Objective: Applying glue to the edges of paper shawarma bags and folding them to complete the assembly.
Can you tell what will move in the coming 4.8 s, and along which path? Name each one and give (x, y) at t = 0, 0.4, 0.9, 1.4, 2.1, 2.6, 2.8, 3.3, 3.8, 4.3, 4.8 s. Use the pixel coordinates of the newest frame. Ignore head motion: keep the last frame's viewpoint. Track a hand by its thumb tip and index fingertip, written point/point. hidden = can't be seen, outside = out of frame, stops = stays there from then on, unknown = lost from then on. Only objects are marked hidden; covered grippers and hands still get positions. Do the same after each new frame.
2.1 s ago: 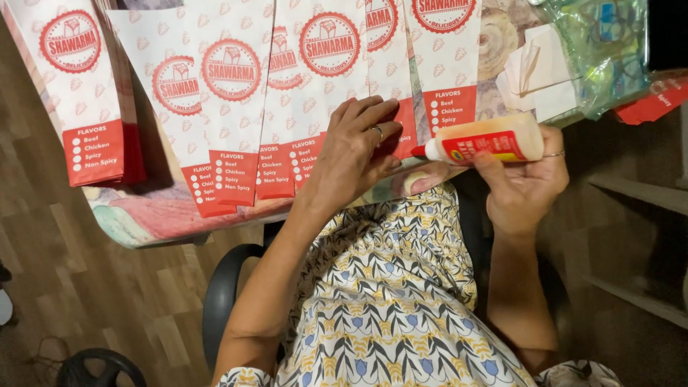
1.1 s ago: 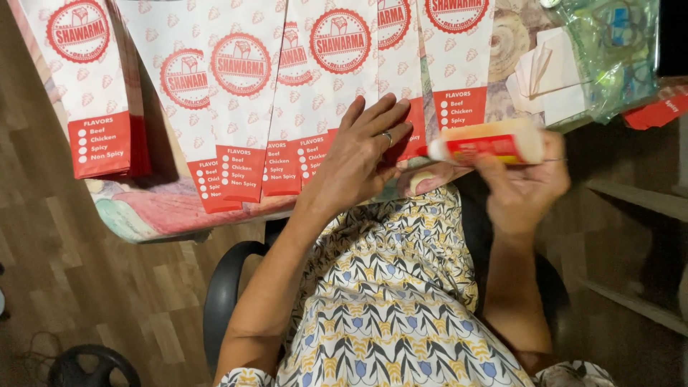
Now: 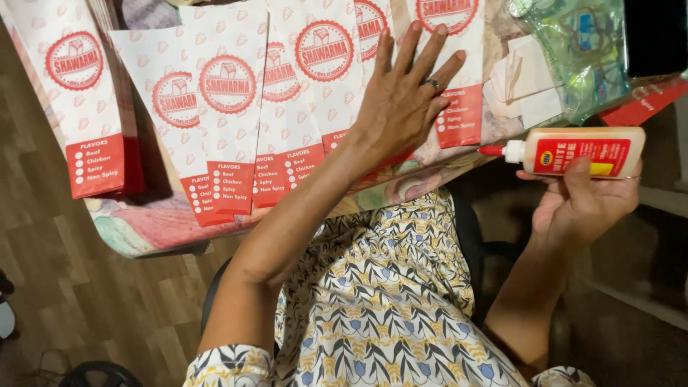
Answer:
white glue bottle with red label: (574, 153) (585, 158) (566, 151) (492, 149) (483, 139) (504, 140) (502, 142) (451, 152) (421, 163) (417, 163) (460, 157)
red and white shawarma paper bag: (371, 59) (393, 57) (408, 51) (410, 72) stops
red and white shawarma paper bag: (331, 84) (330, 78) (359, 73) (360, 79) (354, 79) (359, 82) stops
left hand: (451, 99)/(464, 53) (407, 125)/(389, 66) (442, 122)/(424, 64) (374, 158)/(376, 127) (384, 179)/(373, 150) (371, 174)/(378, 159) (367, 178)/(371, 162) (374, 176)/(367, 145) (365, 176)/(366, 146) (364, 181)/(365, 151) (297, 165)/(291, 160)
right hand: (579, 154)/(605, 141) (588, 161)/(613, 143) (571, 154)/(595, 130) (499, 152)/(525, 136) (488, 143)/(517, 130) (509, 143)/(530, 131) (507, 144)/(532, 129) (451, 159)/(486, 137) (416, 169)/(443, 149) (416, 172)/(442, 151) (461, 167)/(493, 141)

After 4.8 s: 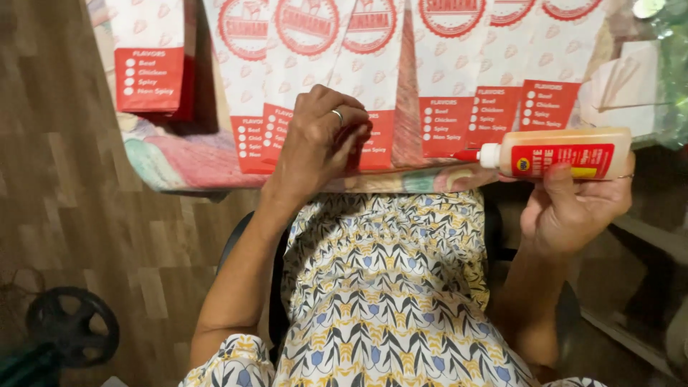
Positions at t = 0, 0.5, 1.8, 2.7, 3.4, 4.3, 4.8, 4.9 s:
white glue bottle with red label: (555, 155) (470, 144) (428, 146) (469, 147) (436, 139) (411, 139) (378, 144) (365, 143)
red and white shawarma paper bag: (299, 65) (299, 65) (299, 65) (299, 65) (300, 70) (280, 63) stops
left hand: (370, 128)/(368, 121) (371, 152)/(377, 126) (380, 170)/(373, 123) (362, 134)/(374, 120) (323, 164)/(327, 143) (320, 147)/(316, 142) (322, 170)/(315, 142) (323, 169)/(315, 141)
right hand: (559, 166)/(594, 145) (469, 149)/(502, 135) (423, 155)/(458, 131) (464, 148)/(494, 140) (440, 142)/(474, 133) (409, 145)/(444, 130) (372, 155)/(405, 126) (361, 156)/(393, 126)

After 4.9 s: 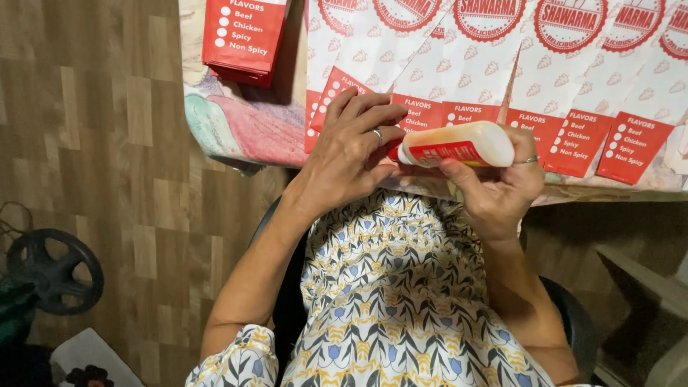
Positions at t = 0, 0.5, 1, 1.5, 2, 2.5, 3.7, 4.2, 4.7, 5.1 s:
white glue bottle with red label: (454, 146) (499, 159) (494, 159) (508, 152) (494, 145) (459, 133) (451, 133) (451, 133) (442, 137) (451, 132)
left hand: (406, 166)/(404, 135) (408, 148)/(402, 135) (390, 136)/(402, 134) (337, 121)/(343, 90) (310, 135)/(327, 88) (332, 152)/(347, 124) (310, 138)/(326, 106) (322, 147)/(331, 128) (350, 160)/(345, 157) (346, 150)/(343, 151)
right hand: (447, 160)/(489, 135) (492, 163)/(535, 150) (489, 162)/(529, 151) (515, 159)/(550, 146) (500, 151)/(536, 148) (462, 142)/(498, 129) (451, 141)/(490, 126) (451, 142)/(488, 129) (440, 147)/(477, 129) (451, 140)/(489, 124)

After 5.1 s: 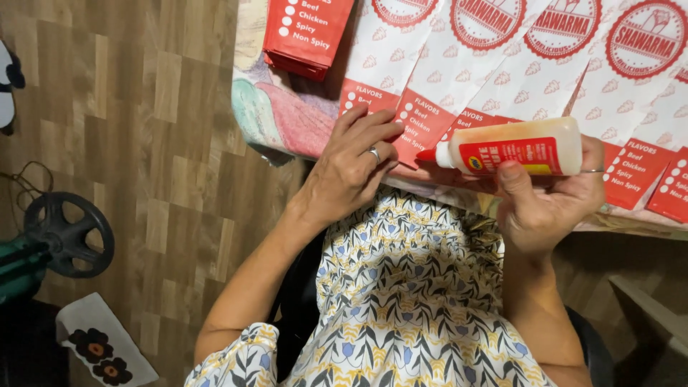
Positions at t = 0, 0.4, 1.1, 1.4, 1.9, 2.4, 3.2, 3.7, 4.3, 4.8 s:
white glue bottle with red label: (507, 149) (469, 153) (502, 164) (461, 155) (498, 169) (435, 138) (434, 131) (400, 128) (397, 110) outside
left hand: (394, 156)/(390, 157) (386, 163)/(393, 140) (390, 149)/(387, 128) (384, 142)/(389, 127) (370, 142)/(390, 127) (348, 134)/(337, 110) (317, 151)/(329, 111) (312, 155)/(324, 108) (330, 151)/(334, 96) (376, 161)/(395, 151)
right hand: (508, 159)/(549, 147) (458, 165)/(501, 142) (497, 172)/(544, 157) (454, 167)/(494, 148) (493, 177)/(541, 160) (432, 149)/(473, 127) (429, 145)/(470, 124) (396, 141)/(428, 114) (390, 129)/(420, 97) outside

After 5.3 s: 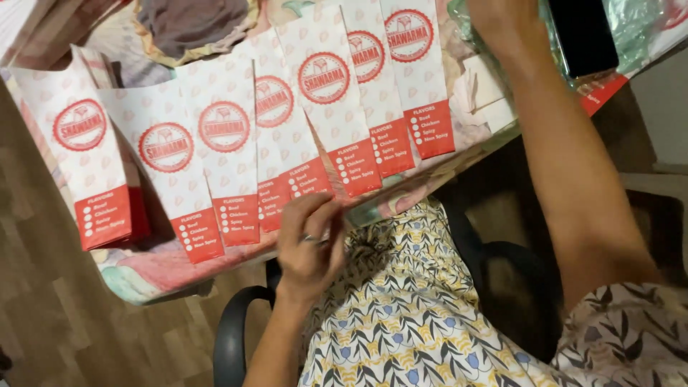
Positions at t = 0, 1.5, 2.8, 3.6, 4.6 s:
red and white shawarma paper bag: (417, 67) (420, 78) (423, 67) (419, 69) (427, 85)
left hand: (336, 207)/(339, 202) (444, 155)/(436, 157) (431, 151)/(426, 138) (424, 148)/(428, 147) (402, 177)/(399, 170)

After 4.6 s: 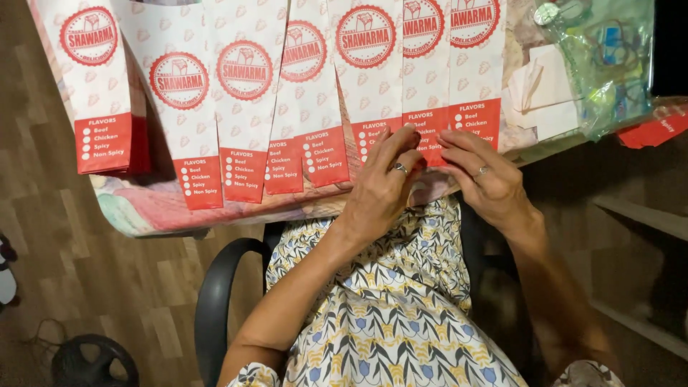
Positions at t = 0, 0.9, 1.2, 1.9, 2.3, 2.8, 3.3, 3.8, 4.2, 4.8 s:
left hand: (422, 164)/(421, 155) (419, 161)/(413, 162) (418, 161)/(412, 159) (420, 161)/(411, 158) (417, 163)/(412, 158) (368, 176)/(367, 166) (374, 177)/(371, 169) (372, 174)/(365, 173) (369, 168)/(361, 173) (378, 162)/(361, 160)
right hand: (439, 164)/(436, 148) (441, 152)/(449, 155) (428, 143)/(444, 137) (445, 139)/(446, 141) (437, 139)/(443, 136) (442, 141)/(435, 121) (389, 177)/(386, 166) (392, 171)/(392, 168) (387, 162)/(395, 165) (388, 157)/(391, 153)

